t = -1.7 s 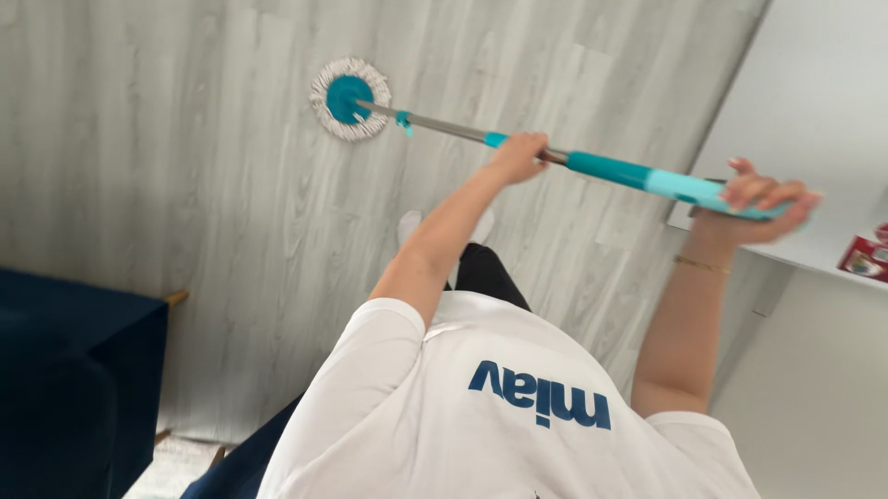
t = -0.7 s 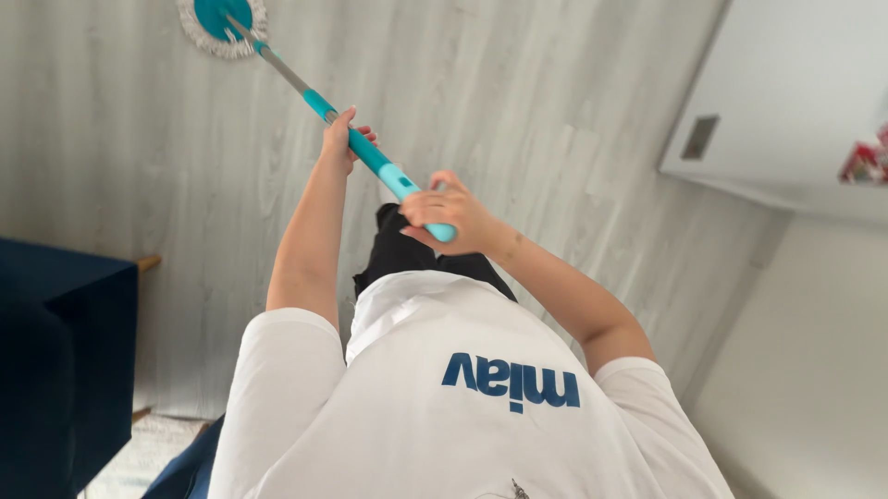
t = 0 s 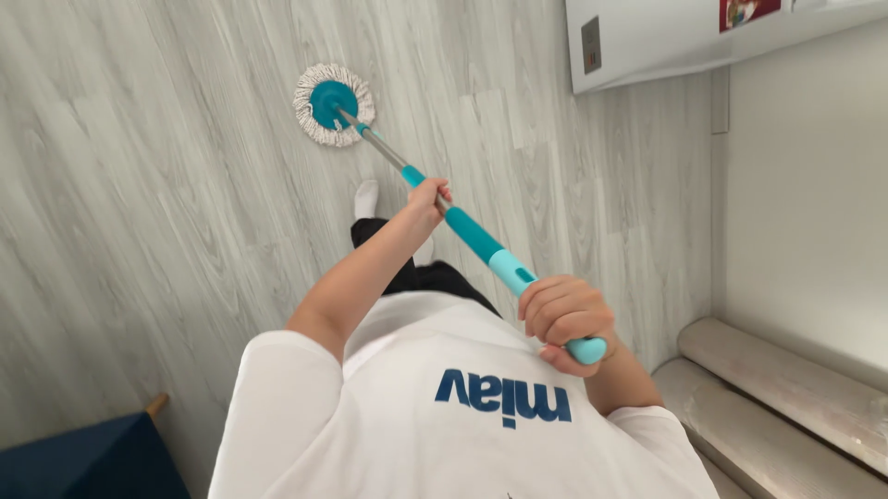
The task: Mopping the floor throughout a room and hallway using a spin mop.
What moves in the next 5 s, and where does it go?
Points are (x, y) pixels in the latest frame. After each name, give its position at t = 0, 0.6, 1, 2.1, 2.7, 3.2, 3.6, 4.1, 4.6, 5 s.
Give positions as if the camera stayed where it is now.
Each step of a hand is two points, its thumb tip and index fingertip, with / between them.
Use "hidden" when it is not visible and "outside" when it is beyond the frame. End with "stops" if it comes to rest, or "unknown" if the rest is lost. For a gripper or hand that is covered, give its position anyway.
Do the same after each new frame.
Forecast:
teal spin mop: (413, 176) outside outside (520, 108) outside outside (590, 97) (618, 123) outside outside
left hand: (445, 180)/(440, 183) (293, 34)/(320, 49) (340, 62)/(366, 79) (514, 144)/(512, 148) outside/(445, 4) (455, 42)/(469, 56) (557, 117)/(554, 137) (577, 150)/(574, 152) (519, 15)/(523, 31) (471, 13)/(480, 27)
right hand: (541, 346)/(558, 346) (307, 70)/(324, 70) (358, 116)/(369, 113) (715, 246)/(699, 255) outside (531, 66)/(541, 60) (735, 235)/(747, 239) (886, 260)/(831, 264) (700, 35)/(687, 60) outside

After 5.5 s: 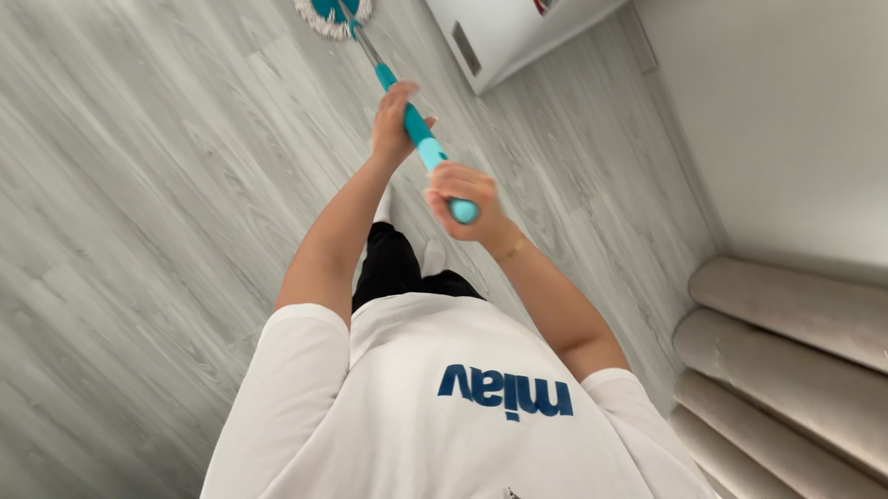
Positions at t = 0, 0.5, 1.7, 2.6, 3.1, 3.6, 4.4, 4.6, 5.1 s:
teal spin mop: (387, 78) (464, 216) (224, 396) (561, 302) (551, 254) (306, 159) (300, 226) (421, 247) (654, 293)
left hand: (431, 122)/(415, 89) (508, 231)/(486, 230) (288, 355)/(285, 355) (577, 320)/(572, 316) (592, 294)/(591, 290) (382, 168)/(374, 151) (339, 231)/(335, 211) (446, 258)/(449, 248) (633, 328)/(618, 314)
right hand: (433, 189)/(445, 197) (523, 370)/(535, 377) (320, 436)/(331, 437) (696, 486)/(687, 488) (768, 432)/(740, 424) (470, 184)/(477, 191) (412, 323)/(420, 315) (561, 368)/(571, 366) outside

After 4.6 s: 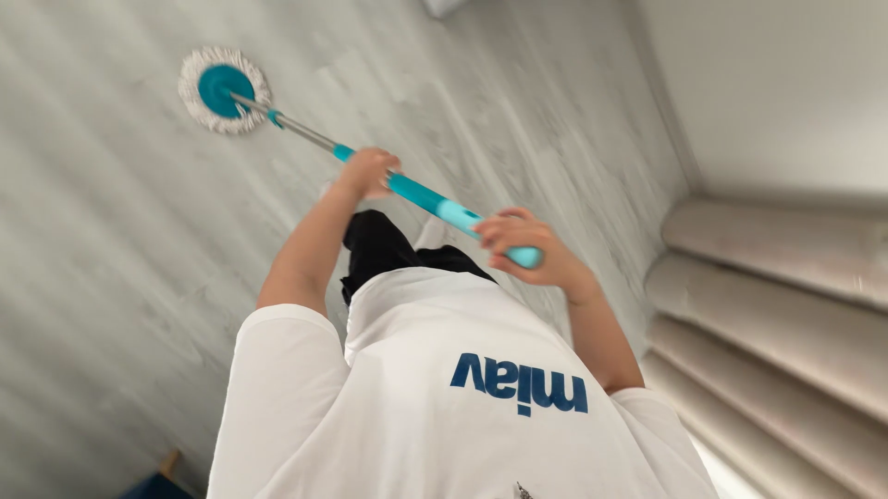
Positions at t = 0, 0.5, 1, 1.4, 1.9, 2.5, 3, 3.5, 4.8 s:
teal spin mop: (346, 154) (598, 194) (668, 79) (664, 22) (721, 169) (727, 305) (647, 237) (536, 164) (589, 322)
left hand: (391, 183)/(393, 171) (586, 248)/(570, 234) (612, 143)/(603, 131) (579, 68)/(602, 54) (648, 202)/(644, 192) (654, 318)/(650, 305) (587, 256)/(577, 240) (507, 184)/(488, 178) (599, 363)/(598, 357)
right hand: (487, 267)/(497, 263) (685, 400)/(687, 404) (703, 210)/(717, 229) (652, 124)/(666, 143) (732, 292)/(746, 313) (700, 382)/(713, 406) (575, 334)/(596, 350) (502, 317)/(526, 328) outside

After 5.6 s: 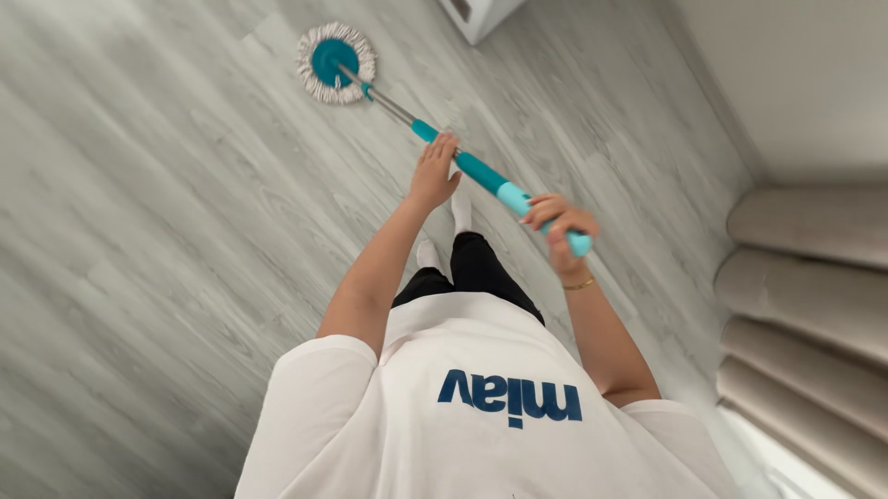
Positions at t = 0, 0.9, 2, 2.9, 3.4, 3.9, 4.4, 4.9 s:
teal spin mop: (425, 132) (363, 21) outside (390, 105) (496, 157) (295, 138) (181, 184) (376, 217)
left hand: (458, 174)/(457, 146) (473, 116)/(465, 89) (373, 56)/(356, 34) (512, 182)/(505, 171) (663, 201)/(664, 180) (437, 155)/(422, 145) (288, 240)/(277, 219) (443, 230)/(439, 222)
right hand: (550, 233)/(553, 239) (477, 108)/(488, 112) (346, 28)/(363, 46) (534, 187)/(541, 191) (827, 180)/(783, 193) (473, 151)/(476, 154) (278, 293)/(282, 281) (515, 299)/(519, 297)

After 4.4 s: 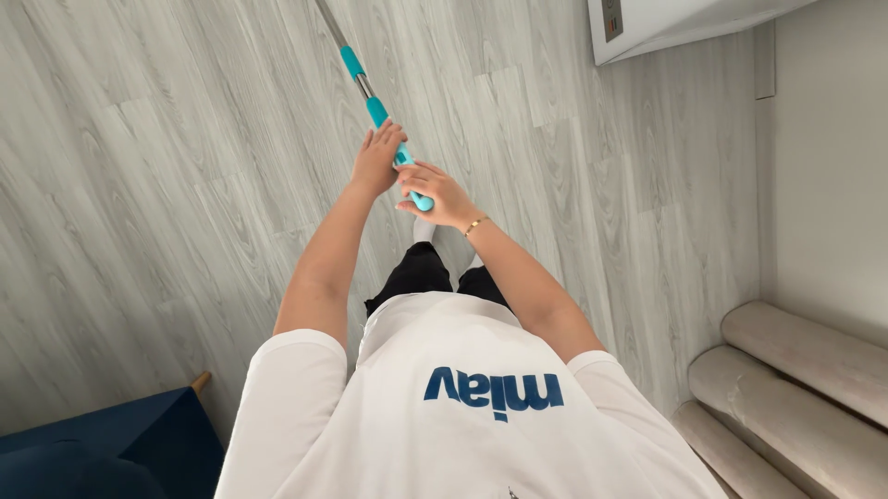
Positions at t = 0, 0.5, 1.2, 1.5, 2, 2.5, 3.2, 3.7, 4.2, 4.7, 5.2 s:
teal spin mop: (352, 62) (510, 180) (602, 259) (495, 200) (254, 224) (322, 258) (534, 368) (534, 273) (486, 112) (501, 145) (610, 303)
left hand: (398, 163)/(402, 139) (538, 219)/(541, 210) (667, 302)/(669, 288) (564, 215)/(562, 203) (302, 237)/(296, 216) (335, 248)/(330, 223) (540, 346)/(535, 340) (532, 263)/(534, 257) (481, 121)/(466, 110) (496, 179)/(494, 186) (578, 265)/(571, 270)
right hand: (400, 209)/(412, 199) (632, 306)/(631, 306) outside/(856, 404) (782, 257)/(727, 257) (336, 318)/(343, 315) (415, 375)/(422, 373) outside (672, 472)/(676, 480) (526, 245)/(541, 253) (525, 285)/(540, 289) outside

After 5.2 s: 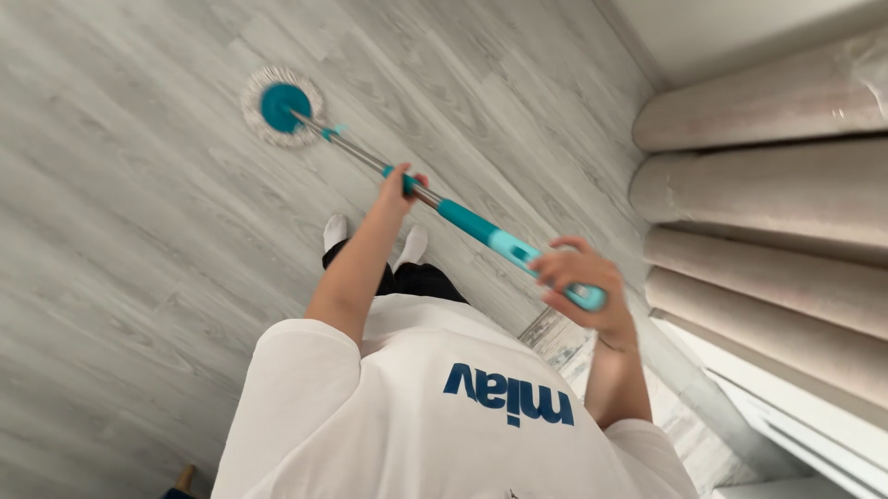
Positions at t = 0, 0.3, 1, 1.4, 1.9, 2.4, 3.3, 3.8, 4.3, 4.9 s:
teal spin mop: (397, 176) (432, 181) (321, 44) outside (384, 93) (550, 198) (229, 316) (218, 396) (383, 320) (596, 281)
left hand: (406, 163)/(408, 172) (446, 178)/(440, 183) (341, 68)/(341, 75) (275, 71)/(250, 54) (412, 129)/(414, 125) (597, 229)/(589, 224) (297, 275)/(294, 272) (274, 345)/(275, 345) (413, 289)/(413, 289) (577, 296)/(578, 296)
right hand: (541, 299)/(557, 301) (594, 304)/(601, 316) (425, 96)/(432, 109) (283, 76)/(297, 69) (471, 209)/(476, 211) (818, 332)/(774, 322) (344, 320)/(357, 312) (317, 421)/(325, 418) (530, 406)/(533, 405) (732, 458)/(719, 459)

